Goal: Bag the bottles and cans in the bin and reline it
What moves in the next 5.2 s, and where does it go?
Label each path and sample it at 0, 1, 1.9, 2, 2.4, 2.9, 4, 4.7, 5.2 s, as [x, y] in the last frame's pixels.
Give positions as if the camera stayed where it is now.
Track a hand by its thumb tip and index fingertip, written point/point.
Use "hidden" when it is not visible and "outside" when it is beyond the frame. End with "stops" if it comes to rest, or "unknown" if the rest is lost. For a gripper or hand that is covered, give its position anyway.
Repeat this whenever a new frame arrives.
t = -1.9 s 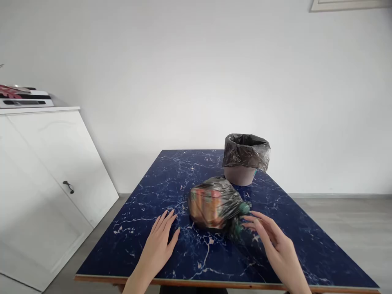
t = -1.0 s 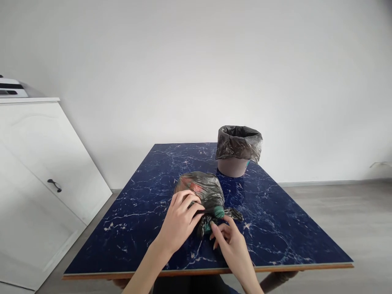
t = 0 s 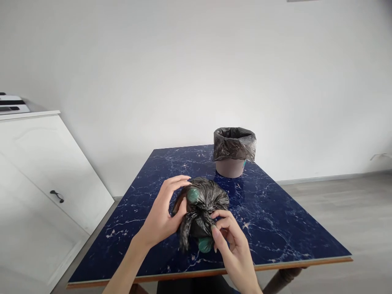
black plastic trash bag: [203, 212] [192, 209] [179, 223] [180, 226] [181, 223] [181, 222] [172, 215] [171, 235] [179, 221]
left hand: [186, 198]/[191, 184] [164, 163]/[165, 165] [123, 224]/[127, 221] [140, 269]/[148, 271] [149, 248]/[157, 235] [154, 240]/[154, 233] [150, 247]/[161, 229] [172, 245]/[170, 222] [177, 224]/[177, 207]
right hand: [215, 226]/[213, 235] [184, 254]/[179, 246] outside outside [179, 288]/[164, 273] [179, 246]/[177, 242] [179, 258]/[181, 267] [203, 232]/[203, 232] [221, 222]/[220, 219]

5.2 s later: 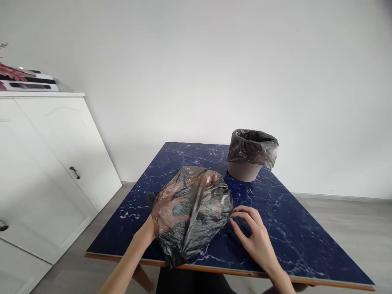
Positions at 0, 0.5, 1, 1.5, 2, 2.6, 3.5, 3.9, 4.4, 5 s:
black plastic trash bag: [192, 212] [191, 208] [187, 207] [186, 210] [188, 210] [193, 210] [194, 212] [198, 219] [204, 229] [205, 230]
clear water bottle with teal cap: [195, 209] [176, 200] [116, 190] [144, 165] stops
clear water bottle with teal cap: hidden hidden hidden hidden hidden hidden hidden [184, 203] [168, 205] [149, 201]
left hand: [189, 215]/[189, 199] [170, 207]/[167, 190] [104, 186]/[94, 175] [145, 156]/[137, 151] [152, 169]/[138, 160] [165, 214]/[166, 209] unknown
right hand: [234, 221]/[232, 217] [234, 222]/[232, 219] [235, 221]/[232, 219] [234, 222]/[232, 220] [234, 222]/[231, 220] [234, 222]/[231, 219] [228, 206]/[231, 202] [240, 210]/[246, 206] [256, 216]/[264, 213] [261, 217]/[268, 214]

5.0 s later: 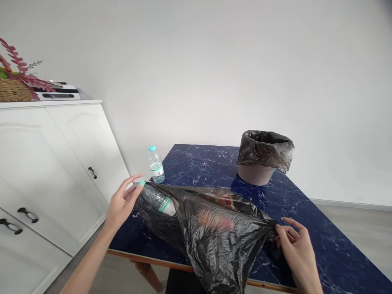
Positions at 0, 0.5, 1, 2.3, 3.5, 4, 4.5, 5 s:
black plastic trash bag: [214, 233] [218, 234] [224, 236] [225, 236] [230, 239] [229, 240] [226, 240] [226, 240]
clear water bottle with teal cap: [159, 201] [154, 199] [128, 178] [148, 173] stops
orange soda can: [216, 220] [216, 220] [216, 220] [216, 220] [216, 220] [216, 220] [238, 223] [236, 221]
left hand: [144, 185]/[142, 177] [132, 183]/[130, 178] [111, 161]/[105, 155] [152, 187]/[136, 178] [208, 226]/[209, 222] [220, 235]/[216, 203] [222, 229]/[224, 207] [224, 235]/[223, 207]
right hand: [274, 222]/[283, 219] [278, 223]/[286, 220] [292, 225]/[300, 226] [288, 226]/[296, 226] stops

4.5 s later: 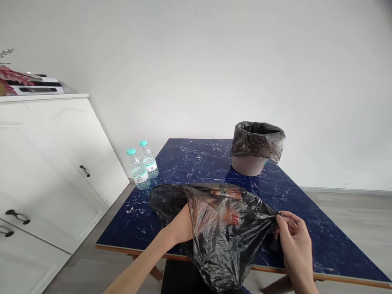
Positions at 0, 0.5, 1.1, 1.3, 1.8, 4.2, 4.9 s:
black plastic trash bag: [219, 230] [218, 231] [220, 230] [218, 230] [219, 229] [213, 218] [211, 225]
orange soda can: [222, 214] [221, 213] [164, 197] [144, 183] [163, 168] [159, 172] [159, 172]
orange soda can: [226, 194] [226, 194] [226, 194] [226, 194] [226, 194] hidden [145, 191]
left hand: [213, 220]/[216, 199] [215, 226]/[215, 200] [163, 205]/[157, 183] [146, 190]/[135, 171] [165, 169]/[169, 155] unknown
right hand: [277, 214]/[281, 213] [277, 213]/[282, 213] [281, 214]/[286, 214] [281, 215]/[286, 214] [280, 214]/[284, 214] [281, 212]/[283, 212] [286, 213]/[289, 214]

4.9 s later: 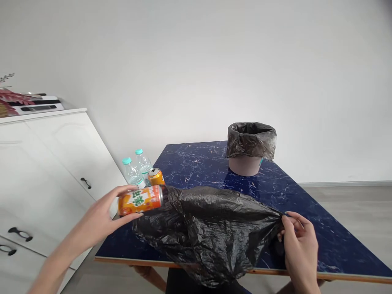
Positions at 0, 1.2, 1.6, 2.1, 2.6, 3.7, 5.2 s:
black plastic trash bag: [209, 230] [210, 230] [209, 231] [209, 231] [207, 232] [215, 240] [216, 245]
orange soda can: [141, 200] [130, 204] [142, 194] stops
left hand: [139, 210]/[135, 188] [138, 198]/[119, 186] [145, 205]/[128, 193] [151, 216]/[148, 207] [144, 216]/[146, 211] [165, 188]/[166, 183] [204, 225]/[199, 202]
right hand: [282, 213]/[286, 213] [280, 214]/[285, 214] [279, 214]/[284, 214] [277, 215]/[282, 214] [274, 214]/[278, 214] [295, 223]/[300, 223] [219, 231]/[219, 206]

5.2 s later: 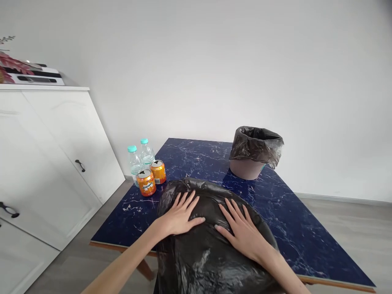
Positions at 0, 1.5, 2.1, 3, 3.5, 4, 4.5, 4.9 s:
black plastic trash bag: [213, 241] [207, 213] [206, 208] [202, 208] [202, 215] [195, 222] [213, 217] [229, 217]
left hand: [204, 220]/[200, 198] [167, 190]/[170, 185] [196, 214]/[198, 196] [183, 205]/[187, 191] [172, 229]/[177, 207] [149, 225]/[153, 209] [157, 223]/[165, 215] [216, 231]/[226, 214]
right hand: [218, 228]/[219, 204] [251, 218]/[248, 213] [216, 214]/[213, 196] [223, 212]/[220, 196] [174, 264]/[176, 229] [163, 250]/[159, 229] [219, 223]/[223, 199] [253, 206]/[275, 193]

